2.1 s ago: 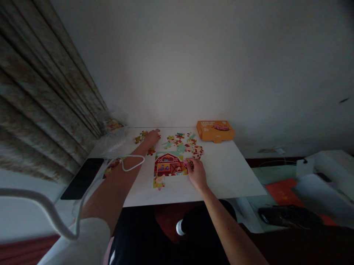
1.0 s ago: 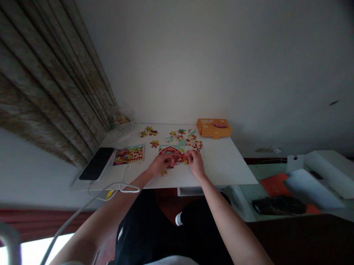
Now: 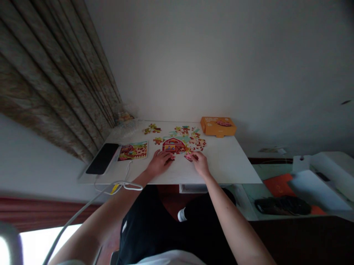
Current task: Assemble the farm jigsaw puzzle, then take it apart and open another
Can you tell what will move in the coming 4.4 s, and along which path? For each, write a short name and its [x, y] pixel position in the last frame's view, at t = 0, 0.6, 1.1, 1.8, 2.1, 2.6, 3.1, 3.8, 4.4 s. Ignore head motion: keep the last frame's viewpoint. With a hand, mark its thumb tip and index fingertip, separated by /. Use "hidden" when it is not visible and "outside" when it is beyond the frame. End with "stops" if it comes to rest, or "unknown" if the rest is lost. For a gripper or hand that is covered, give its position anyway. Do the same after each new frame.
pink pig corner puzzle piece: [171, 158] [169, 165] [169, 166] [168, 166] [168, 166] hidden hidden hidden [163, 173]
pink pig edge puzzle piece: [189, 157] [188, 156] [187, 157] [187, 157] [177, 165] [172, 166] [173, 165] [174, 172] [174, 172]
left hand: [171, 161]/[174, 156] [167, 172]/[171, 168] [165, 171]/[172, 167] [166, 172]/[172, 169] [166, 172]/[171, 169] [165, 173]/[171, 168] [166, 173]/[173, 167] [169, 174]/[175, 170] [167, 161]/[170, 154]
right hand: [190, 153]/[189, 156] [189, 154]/[189, 157] [189, 154]/[188, 157] [188, 155]/[189, 157] [178, 162]/[178, 162] [173, 166]/[171, 166] [172, 168]/[171, 165] [200, 150]/[200, 147] [200, 150]/[201, 147]

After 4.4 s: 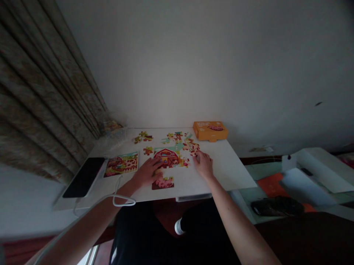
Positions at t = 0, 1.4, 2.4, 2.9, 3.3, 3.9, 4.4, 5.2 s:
cow-spotted puzzle piece with yellow edge: hidden [183, 141] [195, 161] [199, 160] [198, 159] [199, 158] [198, 157] [193, 167]
left hand: [161, 173]/[163, 164] [160, 172]/[163, 168] [161, 171]/[164, 167] [164, 170]/[169, 166] [178, 175]/[183, 168] [183, 175]/[186, 169] stops
right hand: [194, 157]/[196, 154] [181, 143]/[180, 138] [190, 163]/[195, 155] [200, 158]/[200, 156] [201, 158]/[201, 154] [201, 158]/[201, 155] [198, 153]/[198, 150] [192, 162]/[191, 163]

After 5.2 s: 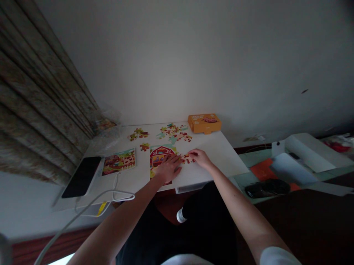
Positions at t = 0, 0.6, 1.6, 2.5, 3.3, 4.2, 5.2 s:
cow-spotted puzzle piece with yellow edge: [189, 158] [193, 154] [198, 155] [196, 164] stops
left hand: [180, 167]/[183, 161] [180, 167]/[183, 161] [180, 166]/[183, 161] [180, 165]/[183, 162] [180, 165]/[184, 162] [177, 139]/[174, 135] [173, 133]/[172, 125]
right hand: [188, 154]/[187, 155] [194, 150]/[192, 151] [199, 159]/[198, 149] [194, 164]/[196, 162] [195, 166]/[197, 159] [208, 155]/[205, 153] [203, 155]/[204, 155]

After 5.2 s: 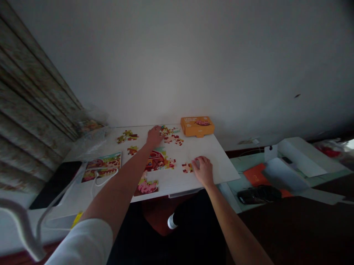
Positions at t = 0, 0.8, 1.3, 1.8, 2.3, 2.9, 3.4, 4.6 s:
cow-spotted puzzle piece: [162, 132] [187, 151] [194, 160] [192, 160] [175, 160] stops
left hand: [164, 136]/[163, 128] [183, 155]/[188, 148] [186, 168]/[188, 159] [165, 167]/[168, 159] [165, 167]/[170, 163] [167, 166]/[172, 161] [172, 167]/[173, 161] [176, 171]/[178, 164]
right hand: [194, 160]/[195, 160] [194, 160]/[196, 157] [196, 161]/[197, 159] [195, 160]/[196, 157] [177, 158]/[178, 156] [178, 158]/[179, 157] [179, 159]/[179, 156] [179, 145]/[182, 143]

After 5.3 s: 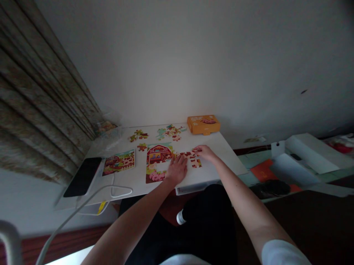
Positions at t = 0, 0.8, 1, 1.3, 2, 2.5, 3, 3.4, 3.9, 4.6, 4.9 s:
left hand: [185, 166]/[188, 159] [187, 165]/[191, 156] [190, 162]/[194, 156] [190, 161]/[194, 156] [190, 162]/[195, 156] [190, 162]/[195, 157] [190, 163]/[194, 158] [190, 164]/[194, 158] [190, 164]/[195, 158] [182, 154]/[185, 148] [174, 142]/[174, 137]
right hand: [193, 152]/[193, 152] [195, 159]/[196, 155] [194, 166]/[195, 157] [197, 166]/[195, 158] [197, 162]/[193, 160] [194, 165]/[191, 161] [194, 165]/[191, 160] [194, 165]/[192, 161] [194, 164]/[192, 160] [204, 147]/[204, 145] [202, 147]/[203, 144]

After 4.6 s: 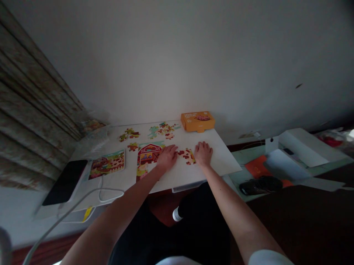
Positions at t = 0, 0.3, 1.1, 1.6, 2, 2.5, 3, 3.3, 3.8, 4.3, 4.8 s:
cow-spotted puzzle piece: [169, 136] [169, 136] [172, 139] [176, 164] [179, 164] [184, 159] [184, 160] [184, 161] [180, 162] [180, 162] hidden
left hand: [174, 154]/[178, 147] [167, 141]/[167, 135] [171, 143]/[171, 135] [172, 169]/[176, 165] [174, 171]/[179, 169] [179, 166]/[184, 164] [184, 172]/[189, 163] [186, 172]/[189, 163] [161, 177]/[163, 166] [150, 178]/[151, 167] [152, 178]/[151, 168]
right hand: [198, 146]/[198, 143] [196, 145]/[197, 142] [196, 146]/[197, 142] [195, 145]/[197, 143] [186, 154]/[186, 148] [187, 153]/[185, 149] [187, 154]/[185, 149] [187, 154]/[185, 149] [187, 153]/[186, 149] [191, 146]/[188, 146] [151, 138]/[152, 134]

